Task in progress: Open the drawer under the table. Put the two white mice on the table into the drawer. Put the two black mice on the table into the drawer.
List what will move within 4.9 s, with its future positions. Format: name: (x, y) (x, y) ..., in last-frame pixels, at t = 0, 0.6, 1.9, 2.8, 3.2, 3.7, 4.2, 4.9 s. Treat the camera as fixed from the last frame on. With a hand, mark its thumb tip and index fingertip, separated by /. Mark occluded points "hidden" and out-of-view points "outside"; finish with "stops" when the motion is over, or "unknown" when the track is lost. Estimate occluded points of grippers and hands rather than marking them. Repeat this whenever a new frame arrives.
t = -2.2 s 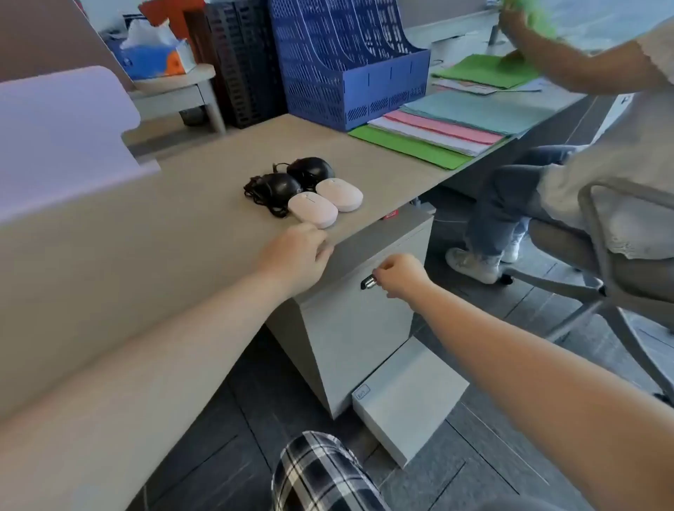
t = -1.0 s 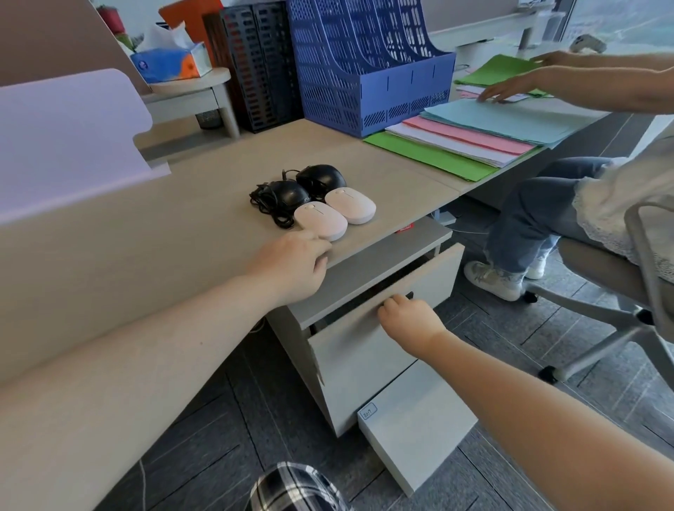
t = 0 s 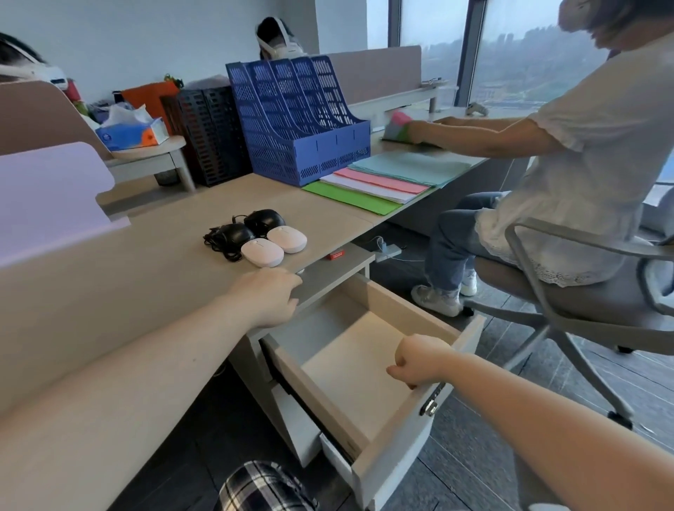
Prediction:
pinkish-white wireless mouse: (262, 252) (262, 252) (269, 251) (348, 347) (343, 357) (347, 360) (341, 352) (340, 358)
white wireless mouse: (286, 239) (286, 239) (286, 237) (369, 330) (360, 340) stops
left hand: (296, 297)/(295, 284) (299, 302)/(297, 293) (295, 264)/(252, 237) (372, 362)/(338, 336) (368, 373)/(327, 342) (370, 378)/(323, 341) (369, 372)/(322, 327) (262, 228)/(237, 218)
right hand: (389, 363)/(417, 377) (406, 372)/(425, 390) (280, 244)/(288, 220) (370, 344)/(370, 311) (357, 353)/(357, 322) (358, 360)/(359, 325) (365, 342)/(364, 314) (275, 224)/(283, 209)

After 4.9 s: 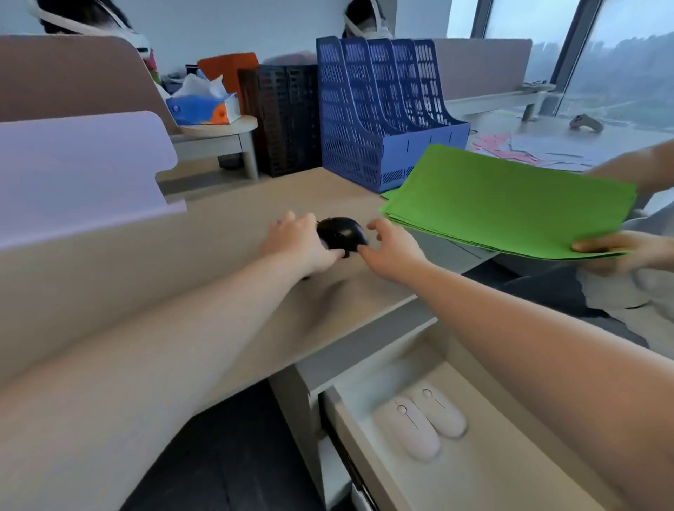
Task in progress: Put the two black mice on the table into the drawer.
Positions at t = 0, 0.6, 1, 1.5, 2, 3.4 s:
black wired mouse: (307, 243) (312, 244) (319, 256) (332, 270) (360, 286) outside
black wired mouse: (342, 234) (337, 231) (353, 234) (377, 244) (419, 258) (489, 465)
left hand: (346, 248)/(313, 229) (337, 259)/(311, 231) (335, 270)/(321, 234) (346, 284)/(335, 253) (378, 307)/(359, 271) outside/(470, 492)
right hand: (360, 243)/(369, 224) (334, 235)/(350, 216) (352, 240)/(366, 234) (373, 251)/(389, 247) (416, 268)/(427, 265) (487, 502)/(490, 447)

